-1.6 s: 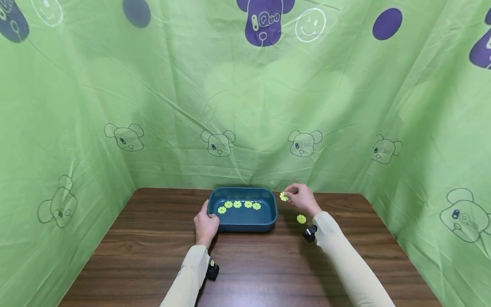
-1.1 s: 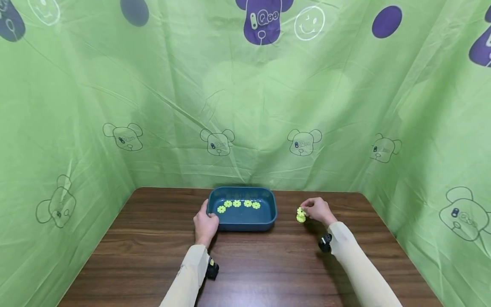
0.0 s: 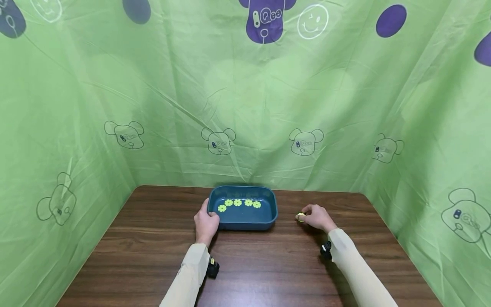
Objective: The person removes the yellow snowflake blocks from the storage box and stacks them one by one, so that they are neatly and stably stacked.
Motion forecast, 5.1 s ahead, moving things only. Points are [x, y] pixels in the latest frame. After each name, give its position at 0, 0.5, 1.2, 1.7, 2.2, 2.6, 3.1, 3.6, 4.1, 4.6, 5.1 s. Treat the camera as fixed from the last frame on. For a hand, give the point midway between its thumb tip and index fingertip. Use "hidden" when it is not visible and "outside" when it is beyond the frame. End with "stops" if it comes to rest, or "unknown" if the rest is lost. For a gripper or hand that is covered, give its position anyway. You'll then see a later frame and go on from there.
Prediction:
yellow snowflake block: [257, 205] [257, 205] [257, 205] [257, 205] [257, 205] [254, 203] [254, 204] [253, 204] [252, 203] [254, 195] [278, 192]
right hand: [300, 217] [300, 221] [298, 213] [274, 190] [251, 195] [254, 207] [257, 208] [252, 210] [251, 209] [252, 198] [278, 194]

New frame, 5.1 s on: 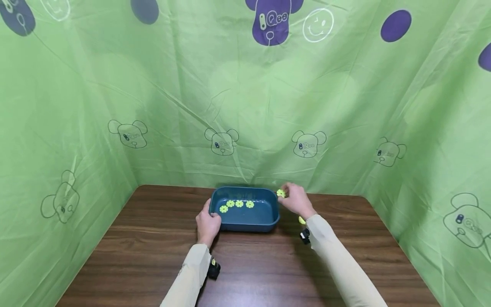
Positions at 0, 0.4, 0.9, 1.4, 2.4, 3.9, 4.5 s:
yellow snowflake block: [281, 194] [297, 200] [304, 213] [303, 217] stops
right hand: [280, 195] [296, 201] [302, 216] [303, 220] [303, 222] [284, 191] [252, 198]

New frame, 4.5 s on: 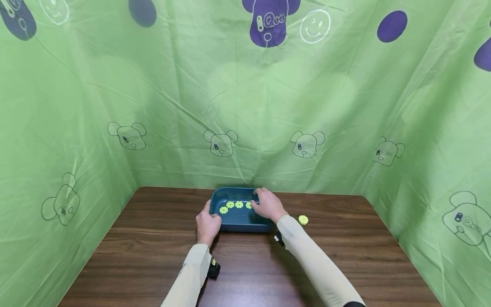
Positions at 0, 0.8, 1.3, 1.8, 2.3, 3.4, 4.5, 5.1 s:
yellow snowflake block: [249, 205] [250, 207] [248, 210] [249, 212] [250, 211] [272, 190] [303, 216] [303, 218]
right hand: [251, 199] [246, 209] [247, 213] [254, 215] [251, 214] [272, 187] [304, 214] [304, 217]

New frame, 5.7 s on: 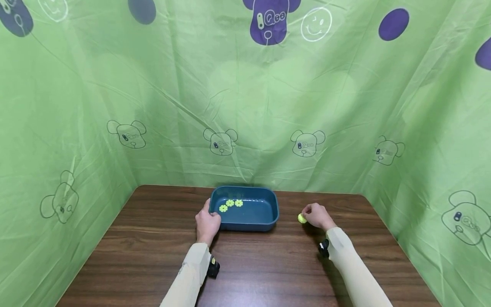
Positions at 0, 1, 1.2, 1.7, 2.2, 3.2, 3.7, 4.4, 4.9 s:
yellow snowflake block: [239, 203] [239, 203] [239, 203] [239, 203] [239, 203] [241, 209] [243, 210] [245, 211] [250, 205]
right hand: [303, 217] [298, 206] [290, 200] [265, 192] [242, 200] [241, 211] [244, 215] [244, 214] [249, 204]

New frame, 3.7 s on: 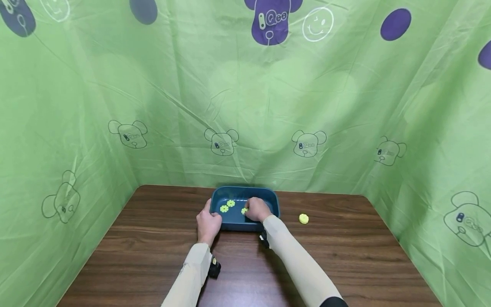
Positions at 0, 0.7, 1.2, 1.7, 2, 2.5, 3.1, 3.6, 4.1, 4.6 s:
yellow snowflake block: [244, 211] [246, 211] [251, 205] [279, 197] [295, 204] [302, 214] [303, 217] stops
right hand: [245, 216] [245, 214] [250, 204] [280, 195] [294, 202] [303, 213] [305, 216] [305, 217] [305, 217] [295, 204]

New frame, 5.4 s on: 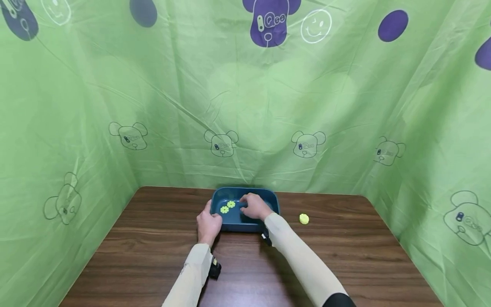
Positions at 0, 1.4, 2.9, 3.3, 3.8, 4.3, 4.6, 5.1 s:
yellow snowflake block: [231, 204] [239, 209] [258, 193] [287, 195] [301, 210] [303, 215] stops
right hand: [239, 207] [238, 211] [258, 192] [286, 193] [301, 208] [304, 213] stops

